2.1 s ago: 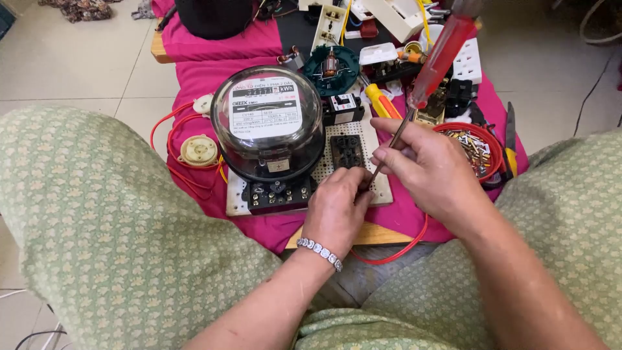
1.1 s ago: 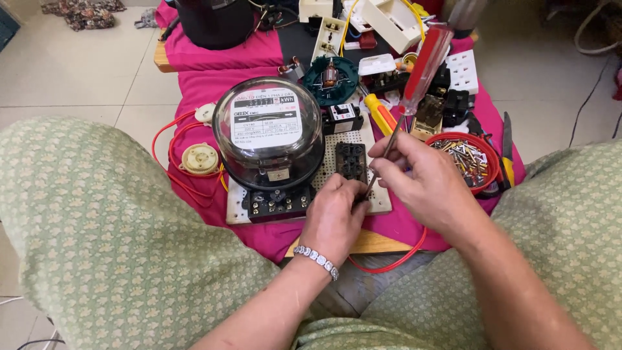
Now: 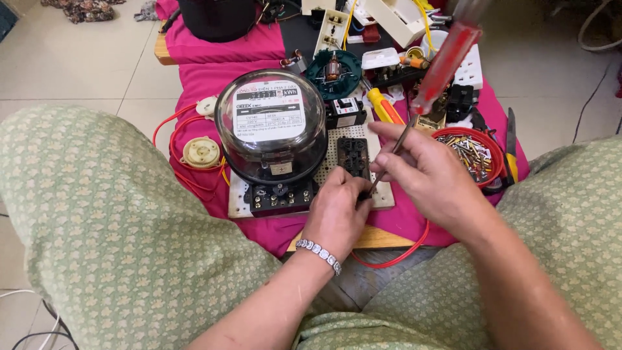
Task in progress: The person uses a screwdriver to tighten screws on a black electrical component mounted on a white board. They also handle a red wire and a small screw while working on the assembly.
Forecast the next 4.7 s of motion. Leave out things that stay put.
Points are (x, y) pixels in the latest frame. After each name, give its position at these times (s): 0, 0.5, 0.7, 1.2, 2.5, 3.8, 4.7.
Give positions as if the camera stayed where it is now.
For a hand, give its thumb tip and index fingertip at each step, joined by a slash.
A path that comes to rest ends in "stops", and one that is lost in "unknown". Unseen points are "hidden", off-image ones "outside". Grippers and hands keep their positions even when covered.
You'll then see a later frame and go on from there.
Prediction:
red-handled screwdriver: (418, 111) (439, 99) (405, 119) (386, 132) (392, 132) stops
left hand: (365, 204)/(368, 193) (379, 199)/(372, 191) (373, 196)/(363, 177) (370, 190)/(360, 166) (359, 196)/(353, 182) (357, 197)/(352, 182) (348, 192)/(353, 175)
right hand: (385, 160)/(371, 129) (419, 141)/(402, 122) (389, 158)/(385, 149) (373, 164)/(374, 163) (380, 153)/(378, 161) (381, 156)/(379, 165) (385, 158)/(377, 163)

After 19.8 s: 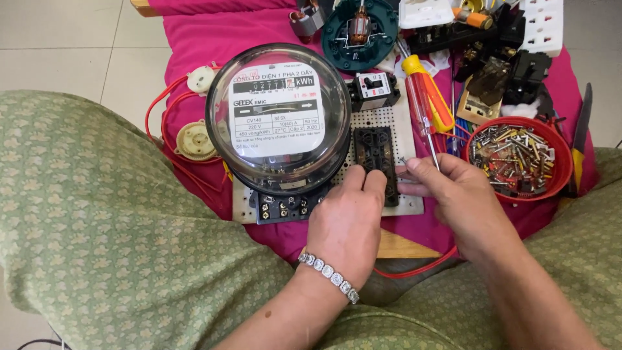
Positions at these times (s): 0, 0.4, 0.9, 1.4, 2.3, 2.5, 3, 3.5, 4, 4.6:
red-handled screwdriver: (429, 137) (431, 138) (438, 121) (408, 101) (392, 96) (395, 94) (397, 96) (402, 94) (392, 103) (392, 102)
right hand: (416, 166)/(406, 170) (417, 164)/(408, 169) (415, 152)/(412, 150) (397, 136)/(399, 136) (387, 129)/(397, 138) (393, 128)/(395, 132) (393, 129)/(397, 135) (387, 131)/(390, 131) (394, 135)/(393, 122) (394, 137)/(390, 130)

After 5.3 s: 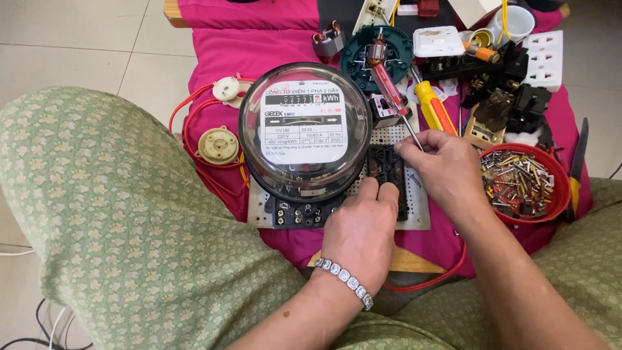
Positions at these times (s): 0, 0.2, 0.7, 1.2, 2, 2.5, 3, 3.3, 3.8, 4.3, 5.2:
red-handled screwdriver: (403, 117) (404, 117) (440, 150) (429, 163) (405, 165) (419, 157) (415, 161) (415, 161) (414, 167) stops
left hand: (375, 218)/(382, 203) (377, 216)/(383, 204) (370, 216)/(381, 205) (384, 230)/(391, 195) (391, 271)/(358, 210) (399, 259)/(372, 196) (398, 263)/(368, 199) (395, 262)/(368, 200) (393, 266)/(369, 202) (388, 251)/(364, 195) (385, 255)/(364, 194)
right hand: (403, 148)/(406, 151) (405, 148)/(407, 149) (440, 189)/(434, 187) (425, 200)/(420, 193) (412, 192)/(415, 194) (423, 183)/(417, 181) (418, 184)/(416, 179) (421, 183)/(417, 181) (424, 190)/(418, 188) (415, 190)/(410, 189) (424, 195)/(416, 192)

